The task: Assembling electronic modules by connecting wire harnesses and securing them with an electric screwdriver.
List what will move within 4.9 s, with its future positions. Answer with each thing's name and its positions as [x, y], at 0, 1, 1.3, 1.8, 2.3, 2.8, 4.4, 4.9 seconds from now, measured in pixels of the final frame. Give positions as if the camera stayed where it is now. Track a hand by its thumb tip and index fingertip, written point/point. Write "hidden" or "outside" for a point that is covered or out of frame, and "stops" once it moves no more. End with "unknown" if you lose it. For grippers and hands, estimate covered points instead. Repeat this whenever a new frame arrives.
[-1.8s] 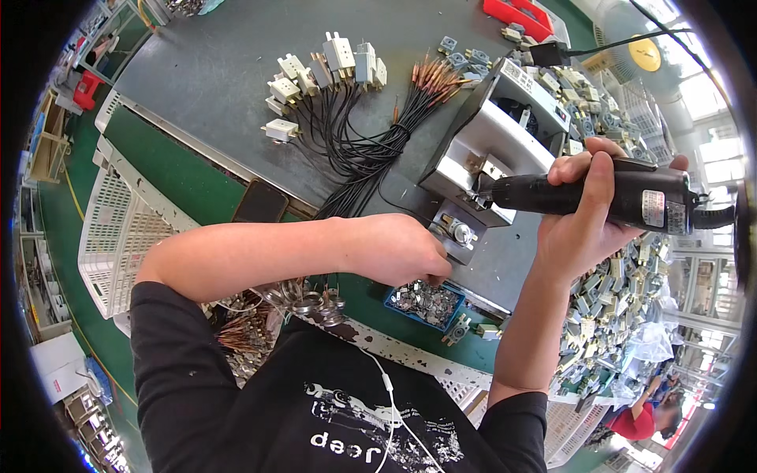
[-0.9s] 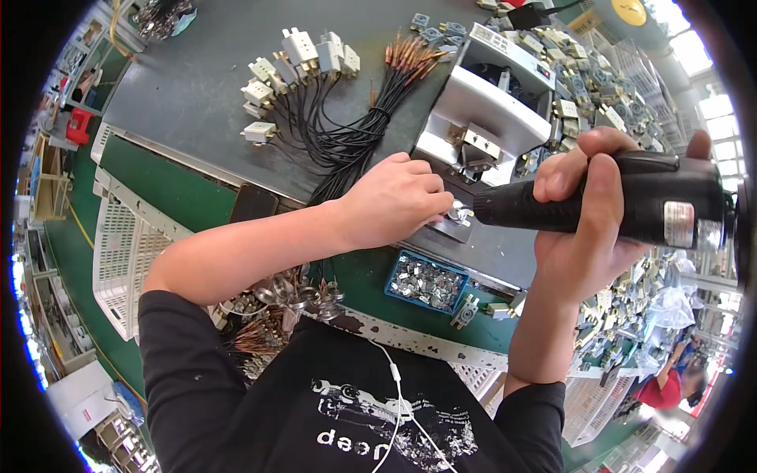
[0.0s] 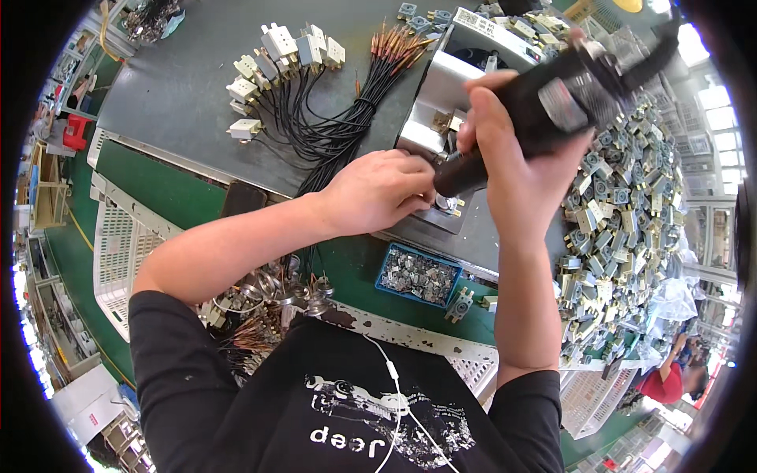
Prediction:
black electric screwdriver: [535, 122] [594, 195] [603, 159] [596, 142] stops
clear plastic bag of springs: [672, 298] [672, 298] [672, 298] [672, 298] [672, 298] [674, 307] [675, 296] [541, 225]
grey module with metal cap and wire: [447, 203] [444, 203] [436, 210] [253, 85] [248, 145] stops
left hand: [423, 206]/[422, 196] [426, 216]/[440, 188] [419, 218]/[442, 204] [255, 88]/[257, 62] [209, 149]/[209, 124] [132, 210]/[127, 198] [386, 295]/[426, 227] [484, 312]/[476, 192]
right hand: [479, 95]/[569, 43] [557, 136]/[646, 91] [578, 126]/[638, 109] [598, 275]/[669, 303] [661, 302]/[681, 302] [665, 265]/[674, 260] [655, 332]/[661, 308] [539, 294]/[553, 269]

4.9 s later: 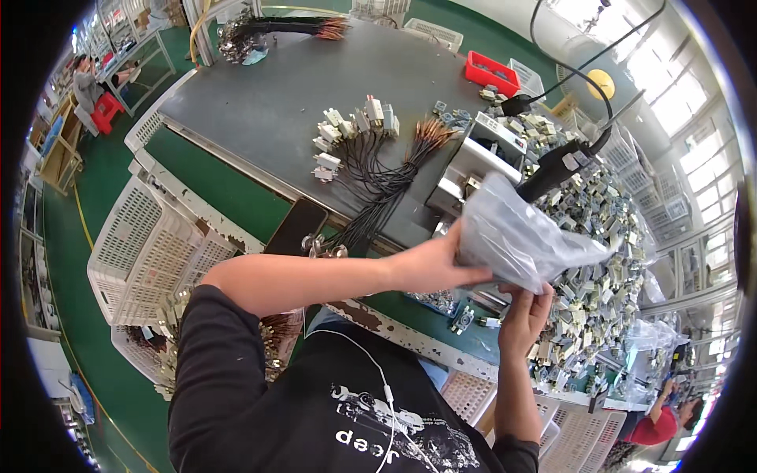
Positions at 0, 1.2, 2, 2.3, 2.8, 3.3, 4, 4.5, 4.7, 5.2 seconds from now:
clear plastic bag of springs: [520, 240] [501, 265] [473, 271] [477, 273] [480, 273] [464, 272] [481, 277] stops
left hand: [490, 282]/[480, 220] [416, 232]/[422, 231] [379, 257]/[397, 255] [389, 258]/[419, 245] [400, 260]/[427, 253] [397, 262]/[415, 259] [401, 262]/[419, 254] [408, 264]/[425, 260] [404, 263]/[413, 258] [394, 261]/[401, 259]
right hand: [524, 290]/[532, 273] [527, 307]/[529, 288] [502, 310]/[529, 274] [504, 312]/[535, 281] [513, 310]/[541, 279] [498, 307]/[520, 264] [524, 310]/[550, 278] [519, 306]/[545, 274] [522, 308]/[547, 274] [532, 311]/[554, 275]

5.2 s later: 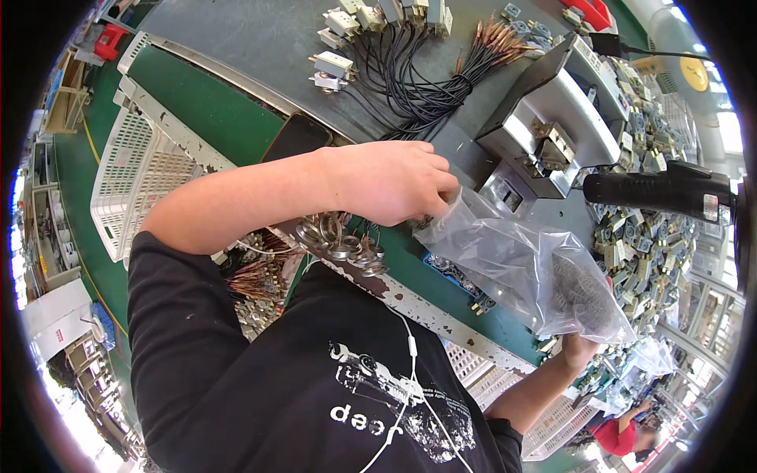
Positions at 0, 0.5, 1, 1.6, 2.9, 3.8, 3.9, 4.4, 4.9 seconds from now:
clear plastic bag of springs: [529, 267] [539, 270] [548, 251] [565, 243] [607, 236] [557, 237] [563, 240] [567, 252] [563, 236]
clump of small metal springs: hidden hidden [398, 212] [422, 198] [419, 199] [419, 199] [419, 199] [437, 205] [414, 207]
left hand: [419, 217]/[430, 214] [456, 229]/[486, 224] [448, 207]/[482, 196] [441, 177]/[465, 173] [511, 178]/[540, 176] [441, 164]/[456, 160] [430, 163]/[449, 163] [410, 206]/[422, 197] [470, 182]/[489, 176]
right hand: [566, 318]/[602, 279] [577, 313]/[611, 280] [584, 300]/[618, 272] [600, 306]/[623, 281] [633, 312]/[637, 290] [595, 296]/[618, 266] [596, 297]/[618, 275] [602, 310]/[617, 285] [600, 298]/[613, 270]

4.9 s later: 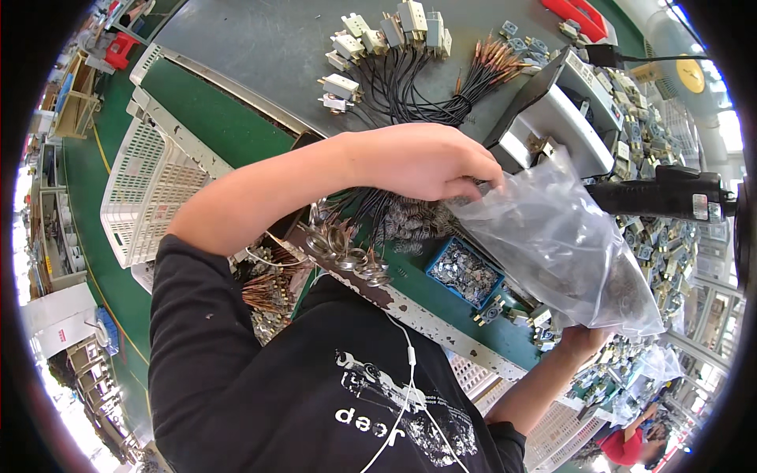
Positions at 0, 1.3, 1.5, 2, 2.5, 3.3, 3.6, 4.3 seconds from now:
clear plastic bag of springs: [561, 246] [578, 257] [575, 254] [573, 251] [541, 199] [660, 308] [698, 362] [656, 354]
left hand: [469, 196]/[487, 190] [451, 192]/[470, 177] [480, 219]/[523, 178] [454, 176]/[455, 167] [549, 339]/[595, 240] [634, 289]/[667, 251] [472, 146]/[517, 130] [207, 93]/[218, 64]
right hand: [601, 306]/[614, 279] [605, 320]/[607, 289] [593, 316]/[598, 284] [589, 314]/[590, 283] [585, 308]/[566, 253] [660, 353]/[670, 348] [695, 389]/[698, 385] [666, 357]/[661, 372]

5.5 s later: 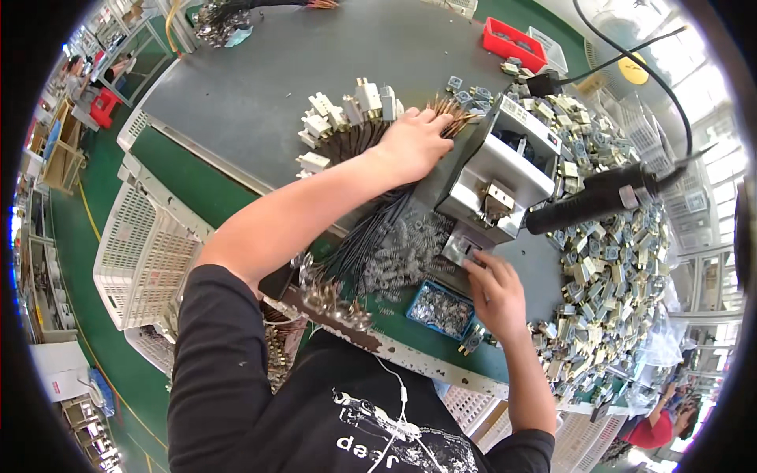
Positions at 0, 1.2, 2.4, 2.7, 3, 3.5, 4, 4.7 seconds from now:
bundle of black wires with metal caps: [384, 213] [384, 213] [380, 214] [381, 218] [374, 225] [368, 224] [368, 216] [371, 217]
left hand: [435, 155]/[442, 147] [408, 167]/[410, 157] [365, 225]/[366, 217] [364, 237]/[364, 227] [339, 281]/[345, 280] [351, 262]/[315, 235] [342, 238]/[320, 228] [350, 246]/[325, 233]
right hand: [480, 277]/[470, 261] [489, 271]/[487, 253] [389, 238]/[390, 226] [405, 241]/[404, 232] [380, 315]/[375, 295] [356, 318]/[351, 282] [363, 266]/[357, 255] [394, 258]/[404, 243]

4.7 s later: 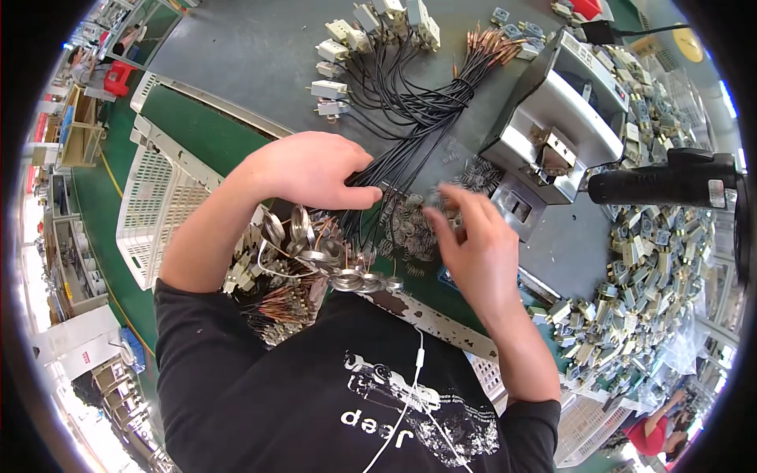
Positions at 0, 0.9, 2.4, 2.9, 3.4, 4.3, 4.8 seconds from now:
bundle of black wires with metal caps: [402, 163] [408, 184] stops
single black wire with metal cap: hidden hidden [477, 161] [471, 168] [511, 227] [523, 240] [522, 223]
left hand: [375, 197]/[348, 180] [446, 168]/[447, 149] [477, 131]/[484, 113] [463, 145]/[479, 130] [509, 197]/[512, 187] [495, 239]/[511, 225] [500, 219]/[503, 207]
right hand: [428, 214]/[441, 197] [513, 246]/[513, 227] [517, 224]/[527, 217] [515, 230]/[528, 216] [523, 253]/[528, 244] [532, 264]/[545, 242] [549, 239]/[534, 209]

